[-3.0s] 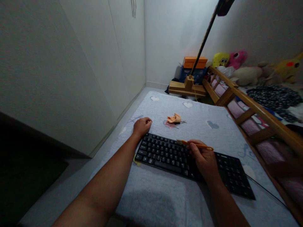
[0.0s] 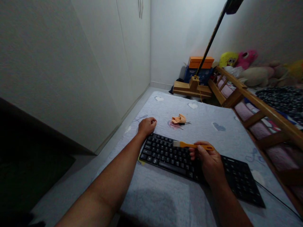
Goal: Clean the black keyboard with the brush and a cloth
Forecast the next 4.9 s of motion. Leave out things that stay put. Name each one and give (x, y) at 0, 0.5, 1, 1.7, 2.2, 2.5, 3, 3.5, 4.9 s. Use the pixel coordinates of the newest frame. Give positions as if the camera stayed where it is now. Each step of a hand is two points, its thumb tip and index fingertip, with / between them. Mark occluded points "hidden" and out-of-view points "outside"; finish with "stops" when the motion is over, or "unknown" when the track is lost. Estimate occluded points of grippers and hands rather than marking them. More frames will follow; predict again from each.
small orange-handled brush: (192, 146) (187, 149) (185, 142) (178, 143) (186, 133) (176, 148) (184, 133) (171, 147) (172, 140)
right hand: (196, 144)/(195, 144) (190, 147)/(189, 147) (187, 138)/(185, 140) (177, 141)/(176, 144) (185, 131)/(184, 132) (174, 144)/(175, 148) (183, 131)/(182, 133) (170, 144)/(170, 148) (173, 139)/(171, 140)

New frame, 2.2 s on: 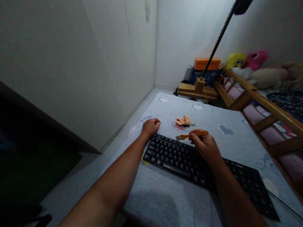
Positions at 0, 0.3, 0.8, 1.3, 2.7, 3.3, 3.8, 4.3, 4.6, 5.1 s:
small orange-handled brush: (191, 135) (181, 150) (189, 135) (176, 149) (176, 141) (172, 150) (174, 141) (181, 131) (167, 148) (172, 138)
right hand: (190, 133)/(189, 135) (179, 146)/(180, 150) (188, 133)/(187, 135) (174, 146)/(174, 150) (177, 141)/(175, 141) (171, 147)/(170, 149) (173, 138)/(172, 142) (180, 129)/(178, 131) (166, 145)/(166, 148) (172, 135)/(171, 140)

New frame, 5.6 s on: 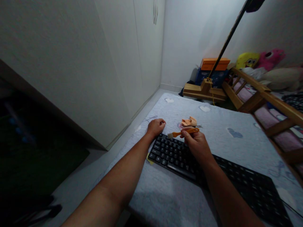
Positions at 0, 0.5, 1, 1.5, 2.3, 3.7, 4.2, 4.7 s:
small orange-handled brush: (183, 133) (177, 137) (174, 142) (183, 133) (176, 137) (175, 135) (170, 137) (169, 138)
right hand: (182, 130)/(180, 132) (177, 134)/(176, 137) (173, 140)/(172, 143) (182, 130)/(180, 133) (177, 134)/(175, 137) (174, 135)/(172, 135) (170, 138)/(166, 138) (170, 140)/(165, 140)

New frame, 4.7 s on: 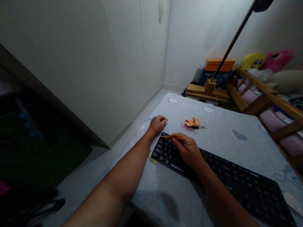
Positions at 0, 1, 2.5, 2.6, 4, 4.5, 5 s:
small orange-handled brush: (172, 137) (172, 140) (175, 144) (175, 145) (177, 154) (174, 157) (176, 157)
right hand: (173, 139)/(169, 139) (172, 142)/(167, 142) (176, 146)/(170, 145) (175, 147)/(169, 145) (177, 156)/(171, 155) (175, 160)/(169, 161) (177, 160)/(171, 160)

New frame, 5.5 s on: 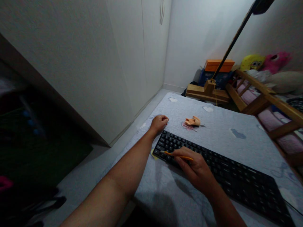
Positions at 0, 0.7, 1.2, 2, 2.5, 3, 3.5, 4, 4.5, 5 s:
small orange-handled brush: (177, 156) (179, 148) (179, 158) (180, 151) (182, 155) (185, 144) (183, 154) (186, 152) (186, 151) (185, 155)
right hand: (177, 158)/(171, 159) (180, 151)/(173, 150) (179, 158)/(175, 163) (180, 153)/(175, 152) (182, 155)/(178, 159) (185, 146)/(181, 144) (182, 153)/(177, 156) (186, 152)/(181, 153) (185, 152)/(181, 153) (185, 155)/(181, 158)

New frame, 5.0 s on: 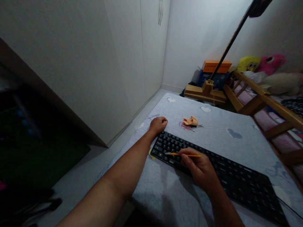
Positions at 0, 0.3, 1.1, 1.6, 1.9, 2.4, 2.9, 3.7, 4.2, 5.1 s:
small orange-handled brush: (182, 154) (182, 157) (184, 149) (193, 150) (192, 150) (208, 151) (211, 152) (219, 155) (222, 159) (239, 157)
right hand: (183, 155)/(178, 158) (182, 156)/(179, 162) (184, 149)/(180, 148) (191, 149)/(188, 152) (193, 149)/(189, 151) (208, 151)/(205, 152) (212, 151)/(209, 155) (219, 154)/(214, 156) (224, 158)/(219, 159) (238, 156)/(233, 156)

